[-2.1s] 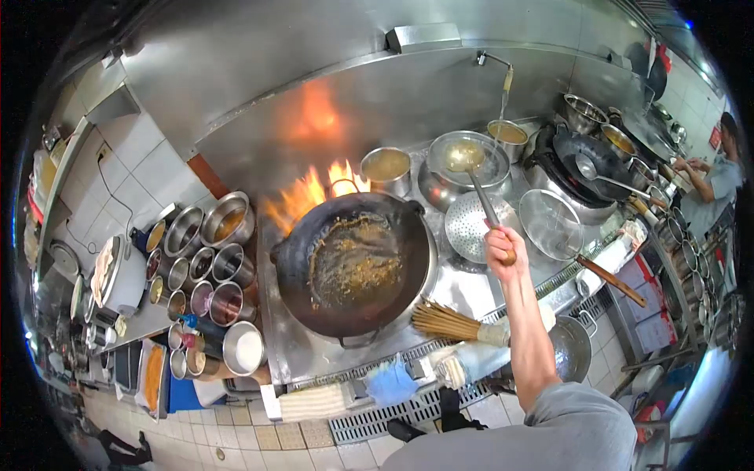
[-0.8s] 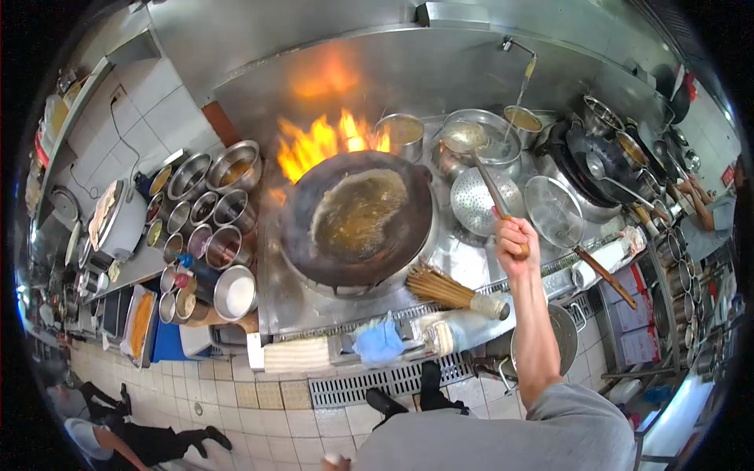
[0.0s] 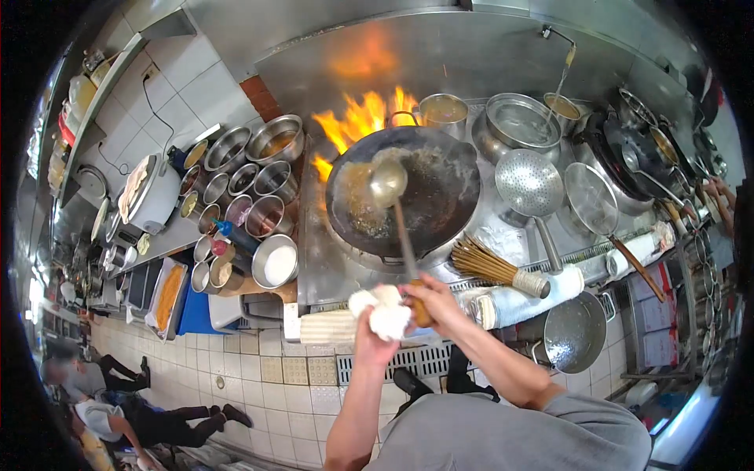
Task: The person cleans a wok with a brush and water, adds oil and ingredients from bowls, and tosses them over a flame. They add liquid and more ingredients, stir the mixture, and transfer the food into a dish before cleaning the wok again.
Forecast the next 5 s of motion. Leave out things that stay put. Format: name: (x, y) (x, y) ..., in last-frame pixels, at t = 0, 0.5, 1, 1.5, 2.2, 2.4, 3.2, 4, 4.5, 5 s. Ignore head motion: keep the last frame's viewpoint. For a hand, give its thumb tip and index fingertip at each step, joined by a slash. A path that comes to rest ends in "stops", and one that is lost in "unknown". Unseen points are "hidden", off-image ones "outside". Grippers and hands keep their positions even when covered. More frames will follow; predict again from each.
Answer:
long metal ladle with wooden grip: (401, 227) (379, 238) (383, 256) (385, 251) (389, 250) (381, 246) (479, 219) (525, 245) stops
bamboo wok brush: (497, 270) (497, 269) (414, 200) (420, 192) (412, 181) (437, 159) (566, 240) (567, 264) (562, 252) (412, 229)
bunched white cloth: (383, 312) (389, 319) (351, 305) (358, 295) (353, 293) (353, 300) (477, 306) (501, 326) (504, 315) (385, 357)
left hand: (363, 311)/(381, 294) (389, 330)/(385, 291) (344, 299)/(360, 282) (357, 294)/(367, 279) (342, 281)/(363, 270) (353, 307)/(357, 285) (476, 319)/(475, 279) (502, 337)/(510, 307) (505, 325)/(509, 294) (396, 359)/(377, 334)
right hand: (413, 290)/(411, 278) (526, 294)/(530, 285) (440, 211)/(436, 196) (440, 204)/(436, 191) (429, 206)/(427, 201) (450, 178)/(450, 170) (575, 272)/(574, 263) (554, 292)/(551, 290) (550, 285)/(550, 281) (439, 228)/(434, 212)

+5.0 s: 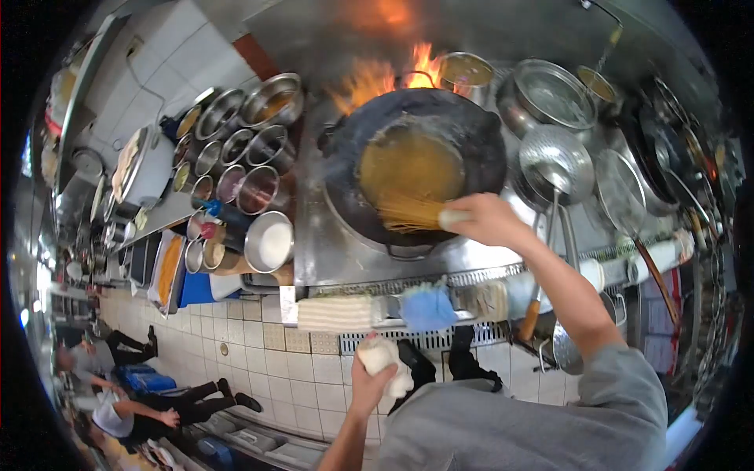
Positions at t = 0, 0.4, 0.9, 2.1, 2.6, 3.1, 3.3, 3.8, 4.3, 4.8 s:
bamboo wok brush: (424, 215) (398, 193) (453, 136) (369, 183) (381, 182) (378, 171) (459, 159) (412, 219) (414, 195) (416, 197)
bunched white cloth: (385, 363) (352, 390) (334, 396) (334, 388) (343, 361) (384, 321) (369, 350) (364, 356) (365, 354) (394, 276)
left hand: (397, 366)/(378, 335) (357, 388)/(343, 370) (335, 392)/(327, 378) (341, 387)/(328, 373) (346, 363)/(337, 349) (383, 322)/(375, 307) (370, 344)/(363, 329) (365, 351)/(360, 338) (364, 350)/(358, 336) (385, 264)/(392, 263)
right hand: (457, 223)/(452, 201) (411, 207)/(413, 188) (454, 155)/(461, 142) (388, 203)/(395, 187) (402, 199)/(408, 183) (402, 187)/(406, 174) (474, 170)/(481, 165) (429, 217)/(428, 206) (437, 209)/(439, 190) (450, 206)/(450, 191)

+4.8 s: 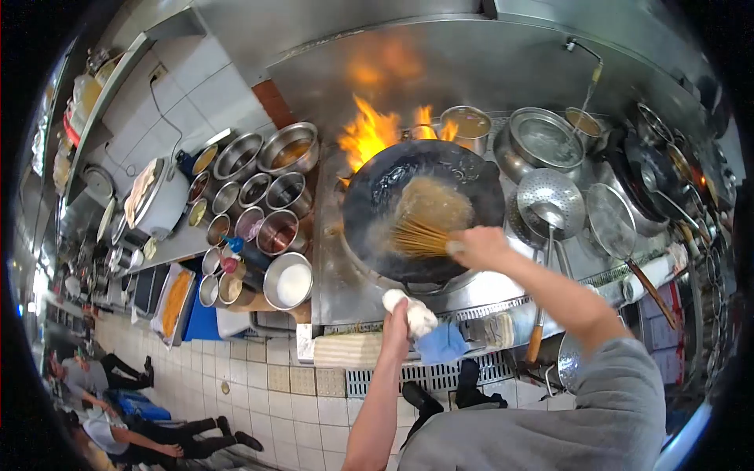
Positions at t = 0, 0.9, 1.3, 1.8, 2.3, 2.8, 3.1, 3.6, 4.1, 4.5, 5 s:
long metal ladle with wooden grip: (547, 271) (547, 271) (547, 271) (547, 271) (558, 266) (568, 171) (561, 182) (545, 229) (557, 148) (565, 131) (537, 105)
bamboo wok brush: (428, 240) (487, 268) (441, 239) (530, 261) (522, 292) stops
bunched white cloth: (410, 311) (377, 303) (418, 297) (379, 322) (397, 296) (398, 294) (407, 294) (412, 296) (443, 334) stops
large black wok: (423, 212) (412, 222) (447, 192) (414, 229) (420, 218) stops
left hand: (403, 300)/(408, 299) (380, 291)/(382, 287) (436, 303)/(415, 280) (394, 316)/(380, 300) (397, 284)/(398, 281) (402, 286)/(399, 281) (411, 285)/(408, 281) (414, 287)/(412, 283) (452, 338)/(432, 323) (458, 351)/(437, 329) (456, 352)/(432, 327)
right hand: (460, 246)/(458, 233) (522, 317)/(521, 300) (480, 283)/(486, 261) (537, 305)/(544, 289) (548, 336)/(551, 336) (570, 201)/(571, 203) (583, 213)/(575, 209) (593, 292)/(580, 276) (563, 151)/(569, 155) (572, 170)/(572, 168) (554, 127)/(558, 129)

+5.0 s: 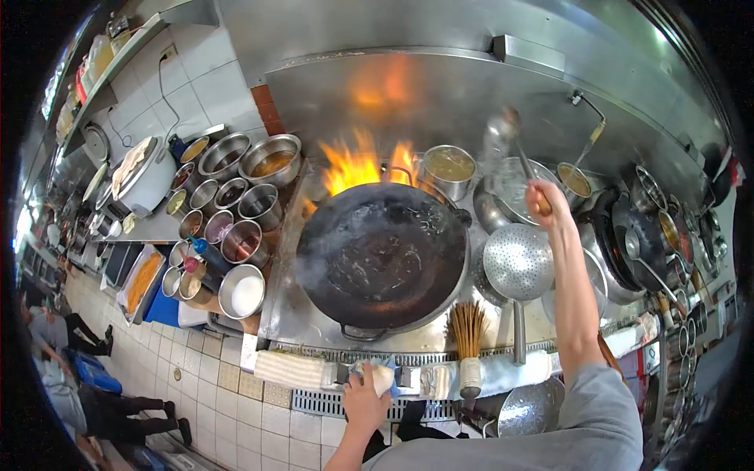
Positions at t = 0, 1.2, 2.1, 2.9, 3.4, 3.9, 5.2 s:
long metal ladle with wooden grip: (522, 159) (515, 314) (542, 277) (504, 338) (502, 362) stops
left hand: (386, 395)/(366, 367) (327, 470)/(319, 462) outside outside outside unknown
right hand: (533, 186)/(537, 190) (547, 369)/(543, 359) (569, 325)/(550, 312) (506, 383)/(513, 365) (441, 437)/(444, 438) (366, 426)/(369, 425) (349, 438)/(348, 438)

